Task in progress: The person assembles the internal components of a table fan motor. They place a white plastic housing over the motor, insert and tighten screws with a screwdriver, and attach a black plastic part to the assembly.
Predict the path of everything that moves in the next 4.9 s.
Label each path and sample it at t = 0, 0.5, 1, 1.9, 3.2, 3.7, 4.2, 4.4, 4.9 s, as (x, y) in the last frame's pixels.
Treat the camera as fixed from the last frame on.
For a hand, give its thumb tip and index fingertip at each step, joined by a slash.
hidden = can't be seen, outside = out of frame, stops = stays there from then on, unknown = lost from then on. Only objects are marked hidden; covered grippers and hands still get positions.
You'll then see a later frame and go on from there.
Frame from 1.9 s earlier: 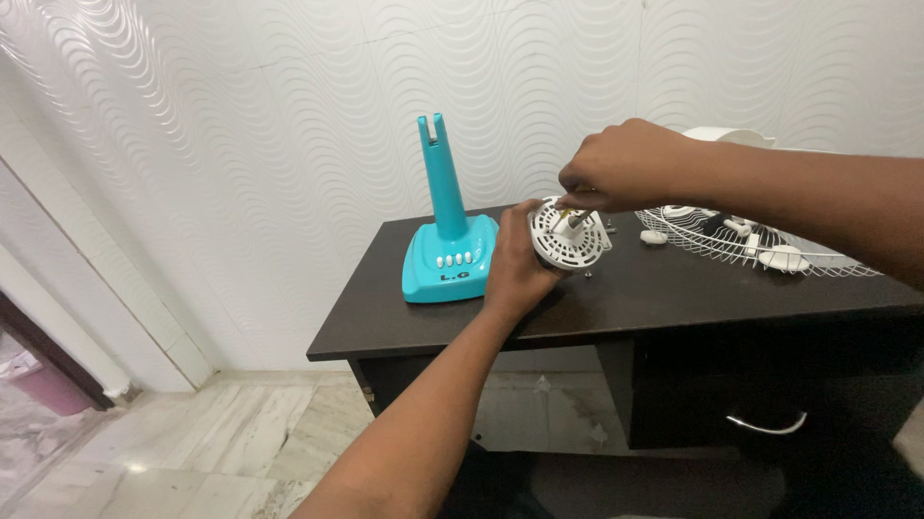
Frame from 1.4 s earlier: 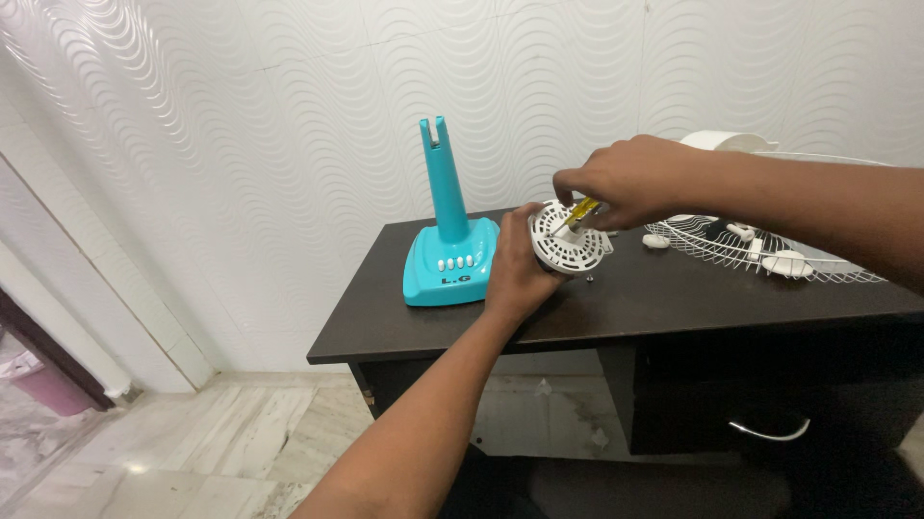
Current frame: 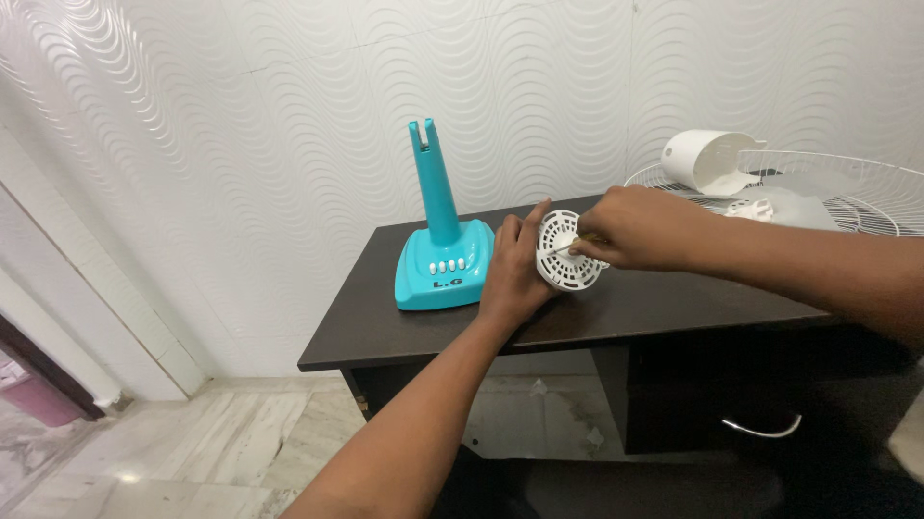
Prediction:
fan motor with white plastic housing: (563, 252) (568, 256) (565, 256) (565, 256) (527, 197) (524, 208) (535, 210) (534, 211) (525, 217)
yellow screwdriver: (586, 241) (589, 254) (585, 255) (589, 259) (633, 272) stops
small metal screw: hidden hidden (599, 227) (599, 227) (599, 227) (599, 227) (596, 217) (594, 213) (591, 203)
left hand: (574, 279)/(545, 199) (576, 283)/(556, 211) (570, 279)/(554, 210) (575, 280)/(555, 211) (557, 213)/(501, 176) (557, 222)/(497, 192) (566, 230)/(509, 191) (566, 230)/(514, 195) (561, 236)/(534, 205)
right hand: (578, 256)/(600, 247) (595, 267)/(592, 255) (584, 258)/(595, 262) (589, 275)/(587, 259) (627, 284)/(634, 272) (602, 224)/(594, 220) (595, 232)/(593, 229) (603, 203)/(596, 195) (603, 193)/(601, 189)

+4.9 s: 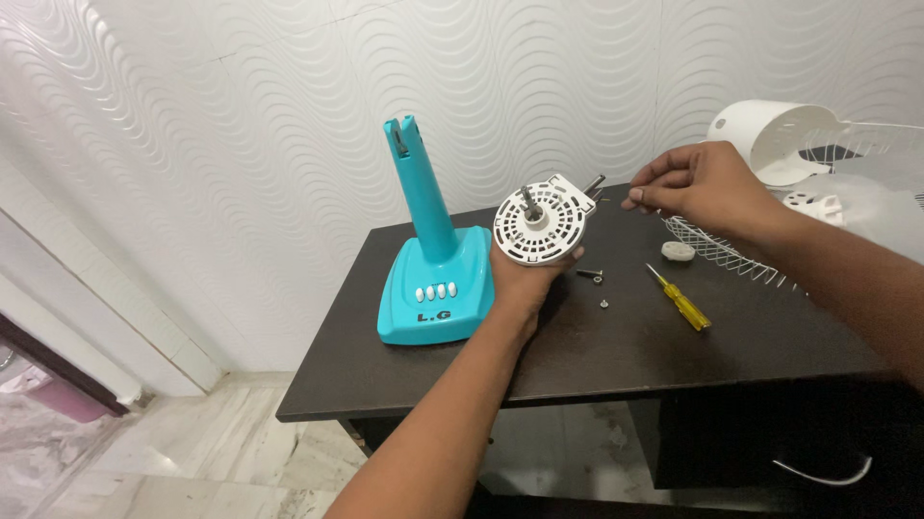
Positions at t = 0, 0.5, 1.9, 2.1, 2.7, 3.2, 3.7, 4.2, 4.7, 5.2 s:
fan motor with white plastic housing: (539, 228) (549, 231) (564, 233) stops
yellow screwdriver: (680, 301) (680, 301) (680, 301) (680, 301) (680, 301) (680, 301) (680, 301) (687, 274) (671, 204) (654, 190)
small metal screw: (625, 205) (590, 201) (587, 219) (585, 220) (583, 219) (580, 218) hidden hidden hidden hidden
right hand: (641, 194)/(638, 187) (597, 205)/(595, 192) (595, 235)/(597, 215) (593, 231)/(598, 217) (588, 229)/(590, 212) (591, 228)/(593, 215) (628, 242)/(635, 219) (695, 282)/(687, 268) (646, 222)/(639, 203) (639, 206)/(637, 187)

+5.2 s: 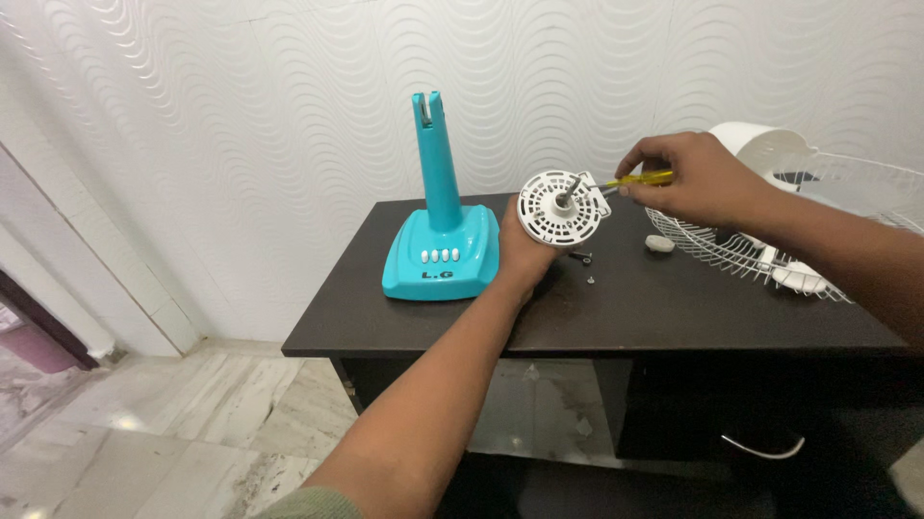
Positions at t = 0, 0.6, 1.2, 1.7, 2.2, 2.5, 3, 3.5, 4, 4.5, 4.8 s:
yellow screwdriver: (640, 179) (628, 176) (623, 179) (609, 187) (613, 185) (621, 181) (621, 183) (619, 183) (620, 183) (617, 186) (625, 184)

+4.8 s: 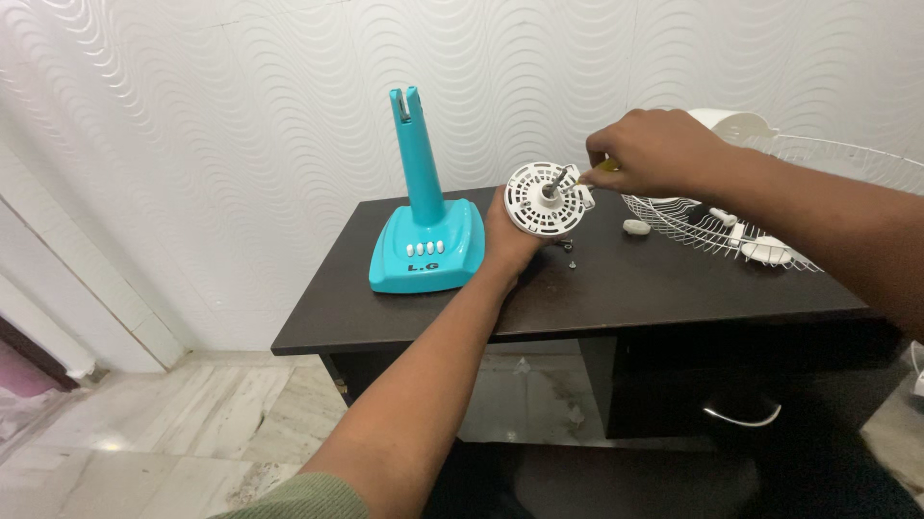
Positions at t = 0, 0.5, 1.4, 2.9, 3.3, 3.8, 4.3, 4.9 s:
fan motor with white plastic housing: (544, 202) (547, 202) (549, 203) (565, 205) (561, 204) (579, 213) stops
yellow screwdriver: (599, 172) (591, 175) (599, 171) (630, 194) (615, 194) (639, 201) (639, 193) (632, 199)
left hand: (569, 228)/(532, 185) (571, 231)/(535, 184) (575, 235)/(538, 183) (582, 217)/(553, 172) (580, 218)/(554, 176) (585, 231)/(569, 187) (581, 227)/(558, 184) (586, 233)/(560, 186)
right hand: (590, 186)/(607, 168) (590, 189)/(606, 164) (591, 191)/(607, 171) (634, 207)/(627, 190) (625, 192)/(632, 207) (645, 206)/(643, 198) (644, 206)/(626, 194) (646, 204)/(637, 205)

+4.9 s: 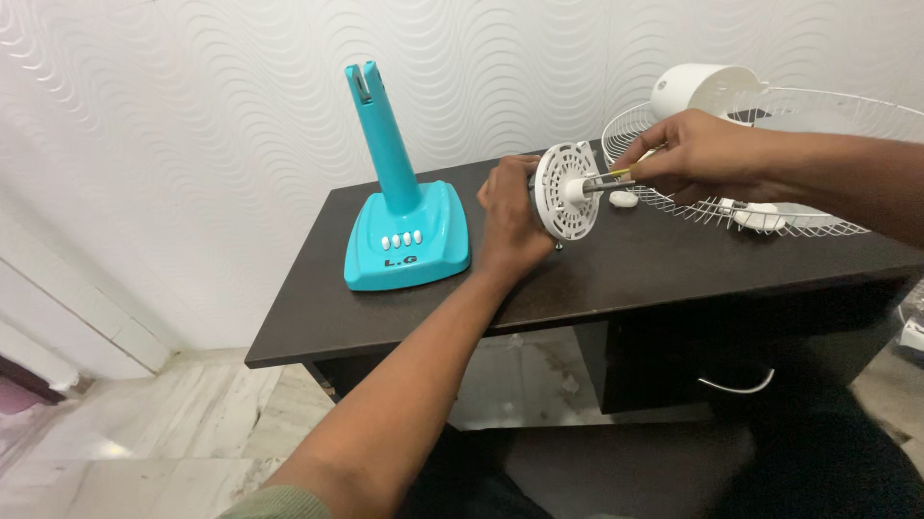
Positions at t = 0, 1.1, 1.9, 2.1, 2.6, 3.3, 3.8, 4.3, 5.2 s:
fan motor with white plastic housing: (556, 193) (566, 199) (573, 208) (568, 201) (531, 165) (521, 171) (518, 175) (516, 176) (530, 179)
yellow screwdriver: (621, 173) (631, 183) (634, 198) (633, 194) (623, 216) (622, 232) (627, 234) (628, 232) hidden
left hand: (571, 215)/(540, 166) (571, 224)/(549, 175) (567, 230)/(560, 178) (571, 220)/(553, 172) (569, 190)/(524, 151) (537, 172)/(520, 164) (539, 170)/(506, 172) (544, 171)/(499, 170) (556, 187)/(499, 166)
right hand: (635, 178)/(626, 179) (632, 194)/(627, 183) (645, 190)/(644, 208) (638, 181)/(641, 199) (626, 220)/(621, 200) (614, 248)/(615, 225) (614, 247)/(611, 228) (612, 249)/(614, 230) (598, 257)/(582, 209)

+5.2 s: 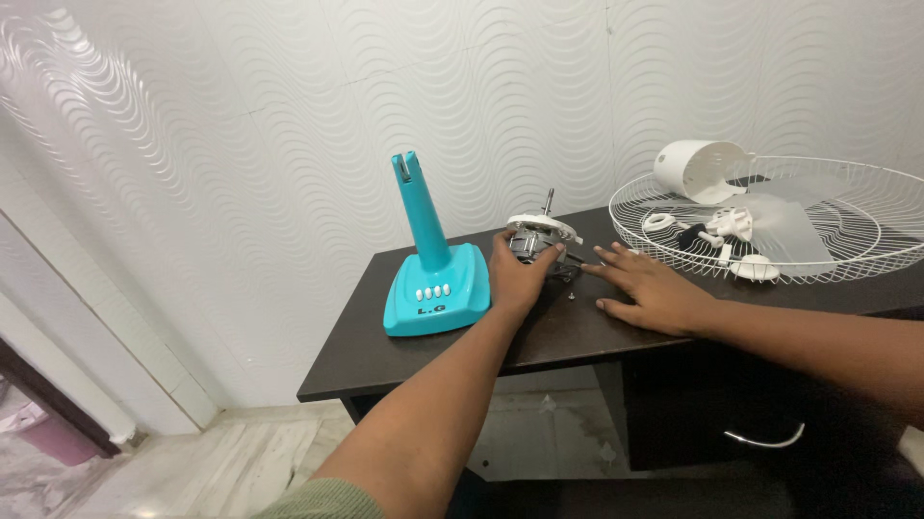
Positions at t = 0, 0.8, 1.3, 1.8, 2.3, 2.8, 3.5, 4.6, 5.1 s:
fan motor with white plastic housing: (539, 241) (520, 235) (525, 235) (527, 237) (538, 240) (533, 240) (543, 240) (544, 253) (554, 253)
left hand: (560, 247)/(513, 231) (537, 235)/(492, 234) (544, 236)/(495, 232) (551, 244)/(498, 230) (561, 255)/(513, 224) (550, 241)/(505, 235) (514, 228)/(514, 237) (528, 241)/(516, 248) (538, 239)/(532, 245)
right hand: (602, 307)/(586, 266) (601, 292)/(565, 273) (595, 292)/(574, 273) (588, 301)/(573, 298) (586, 300)/(581, 290) (586, 297)/(585, 287) (595, 266)/(604, 260) (656, 203)/(639, 197) (693, 244)/(686, 233)

